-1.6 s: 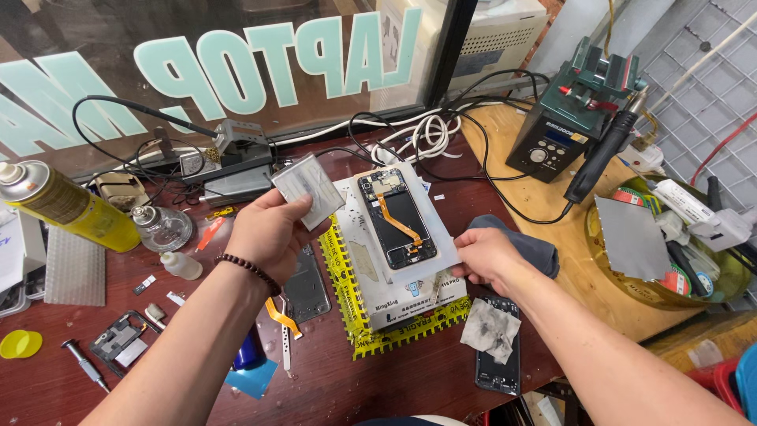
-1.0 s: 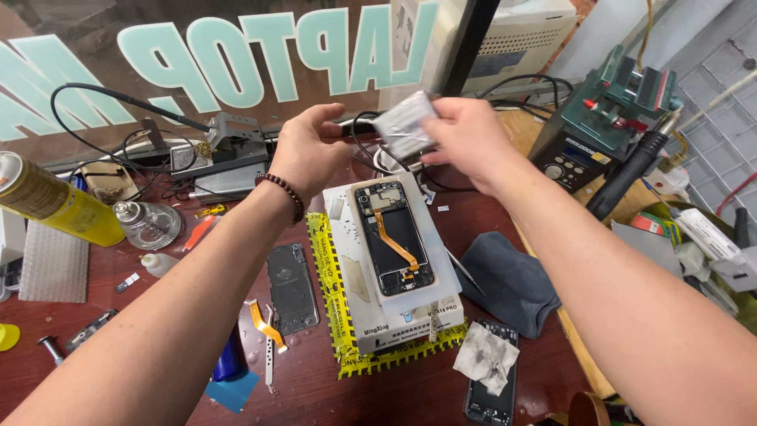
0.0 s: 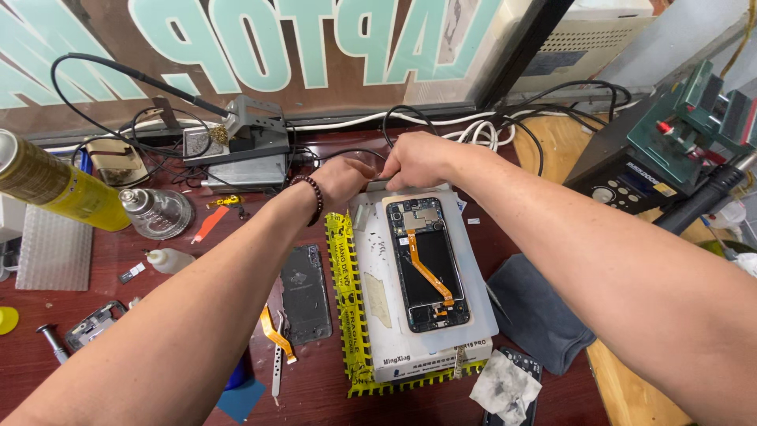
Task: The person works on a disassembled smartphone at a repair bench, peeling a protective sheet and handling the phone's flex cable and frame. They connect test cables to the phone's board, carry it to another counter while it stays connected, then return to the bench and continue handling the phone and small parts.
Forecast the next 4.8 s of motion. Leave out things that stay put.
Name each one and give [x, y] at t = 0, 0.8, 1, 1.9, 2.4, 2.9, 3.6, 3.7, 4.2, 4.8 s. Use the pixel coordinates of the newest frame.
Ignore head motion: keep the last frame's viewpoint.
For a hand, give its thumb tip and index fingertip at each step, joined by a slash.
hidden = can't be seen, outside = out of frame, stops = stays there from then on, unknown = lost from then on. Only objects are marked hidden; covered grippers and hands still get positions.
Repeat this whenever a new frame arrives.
silver phone battery: [378, 185] [375, 131] [332, 188] [331, 298] [348, 259] [425, 226] [420, 248] stops
left hand: [373, 174]/[383, 173] [365, 128]/[368, 126] [323, 183]/[325, 178] [333, 229]/[362, 249] [348, 236]/[367, 234] [425, 225]/[427, 207] [418, 269]/[383, 230] [404, 258]/[391, 234] [400, 254]/[380, 242] [398, 255]/[378, 244]
right hand: [395, 190]/[385, 178] [431, 99]/[423, 111] [419, 223]/[418, 211] [395, 214]/[407, 214] [442, 219]/[435, 219] [438, 203]/[433, 205] [429, 227]/[422, 205] [426, 227]/[419, 205] [423, 233]/[424, 198] [429, 229]/[431, 207]

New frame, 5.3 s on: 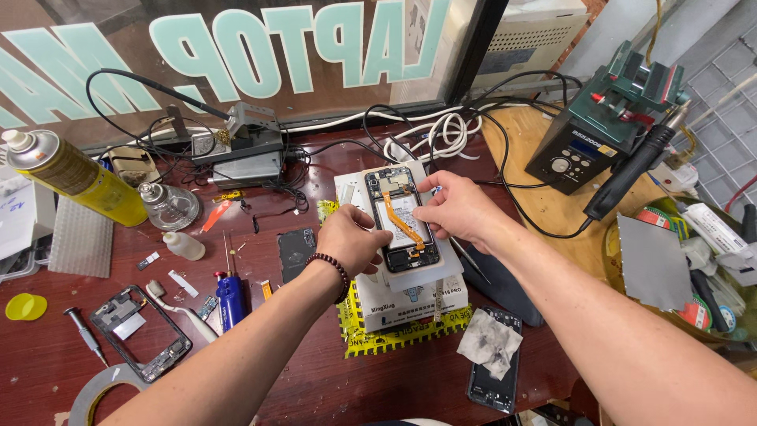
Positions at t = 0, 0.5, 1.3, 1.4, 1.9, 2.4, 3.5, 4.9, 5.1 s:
left hand: [390, 233]/[373, 231] [399, 212]/[368, 217] stops
right hand: [415, 215]/[418, 194] [417, 192]/[418, 190] [411, 197]/[415, 189] [411, 198]/[415, 190] [411, 195]/[410, 191] [395, 198]/[414, 194] stops

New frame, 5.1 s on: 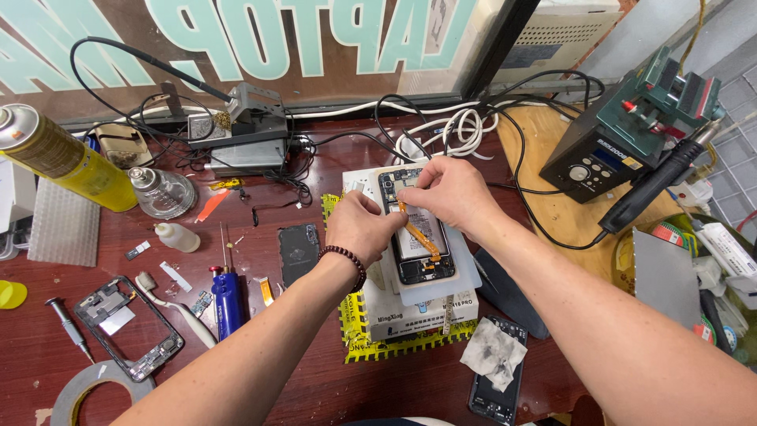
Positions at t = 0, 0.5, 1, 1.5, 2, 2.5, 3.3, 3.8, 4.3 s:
left hand: [406, 216]/[376, 220] [405, 217]/[376, 222] [405, 220]/[373, 220] [404, 218]/[372, 221] [403, 216]/[374, 220] [401, 215]/[370, 216] [389, 204]/[361, 210] [392, 211]/[362, 212] [397, 213]/[369, 211]

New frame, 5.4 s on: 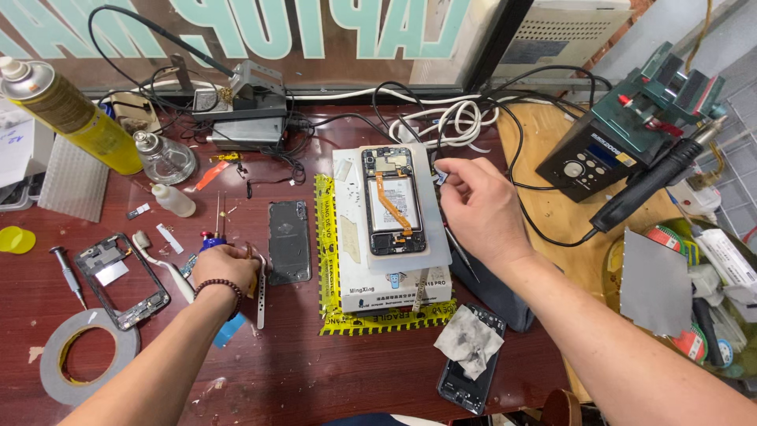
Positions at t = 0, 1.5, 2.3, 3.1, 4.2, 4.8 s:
loose orange flex cable: [253, 275] [369, 198] [373, 206] [361, 208] [332, 163] [423, 158]
left hand: [258, 261]/[245, 260] [366, 191]/[363, 192] [365, 195]/[363, 198] [357, 199]/[356, 200] [205, 265]/[207, 251] [211, 264]/[206, 243]
right hand: [448, 188]/[441, 169] [432, 238]/[429, 233] [434, 236]/[426, 234] [435, 233]/[428, 231] [350, 183]/[349, 177] [432, 179]/[429, 181]

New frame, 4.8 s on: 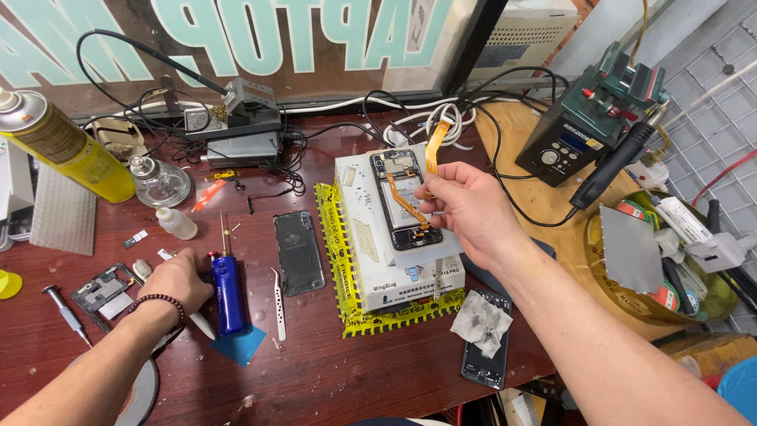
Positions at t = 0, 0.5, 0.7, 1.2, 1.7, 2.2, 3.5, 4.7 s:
loose orange flex cable: [432, 155] [448, 184] [435, 208] [433, 208] [434, 208] hidden [437, 203] hidden
small blue circuit board: hidden [357, 226] [413, 239] [406, 241] [409, 239] [412, 237] [412, 239] [403, 238]
left hand: [208, 285]/[199, 265] [359, 232]/[358, 213] [410, 250]/[410, 219] [400, 254]/[391, 243] [399, 250]/[394, 245] [397, 247]/[391, 245] [402, 247]/[398, 240] [391, 233]/[365, 227]
right hand: [430, 176]/[426, 178] [452, 201]/[442, 195] [429, 234]/[421, 227] [417, 234]/[417, 232] [419, 233]/[424, 235] [430, 223]/[426, 224] [425, 231]/[421, 227] [408, 231]/[425, 227]

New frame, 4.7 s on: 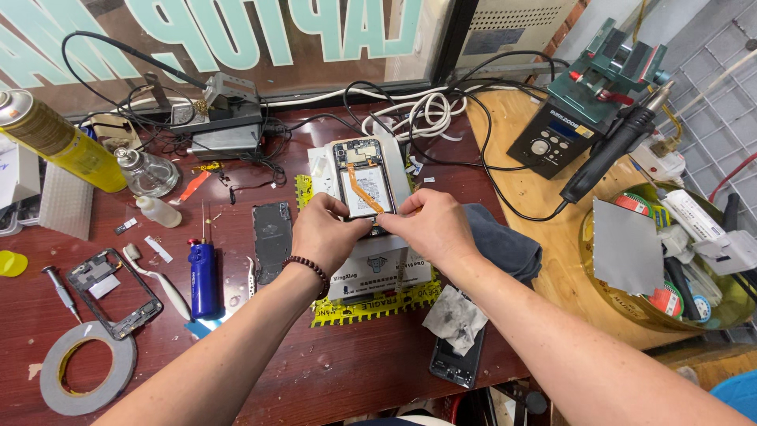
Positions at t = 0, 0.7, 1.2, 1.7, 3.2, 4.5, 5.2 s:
loose orange flex cable: hidden hidden [424, 173] [380, 182] [378, 193] stops
left hand: [368, 224]/[343, 218] [370, 223]/[344, 218] [347, 226]/[338, 219] [388, 179]/[384, 187] [377, 188]/[374, 185] [375, 184]/[371, 183] [374, 185]/[371, 175]
right hand: [382, 222]/[403, 218] [394, 210]/[408, 209] [426, 188]/[422, 184] [394, 202]/[388, 198] [393, 218]/[394, 206] stops

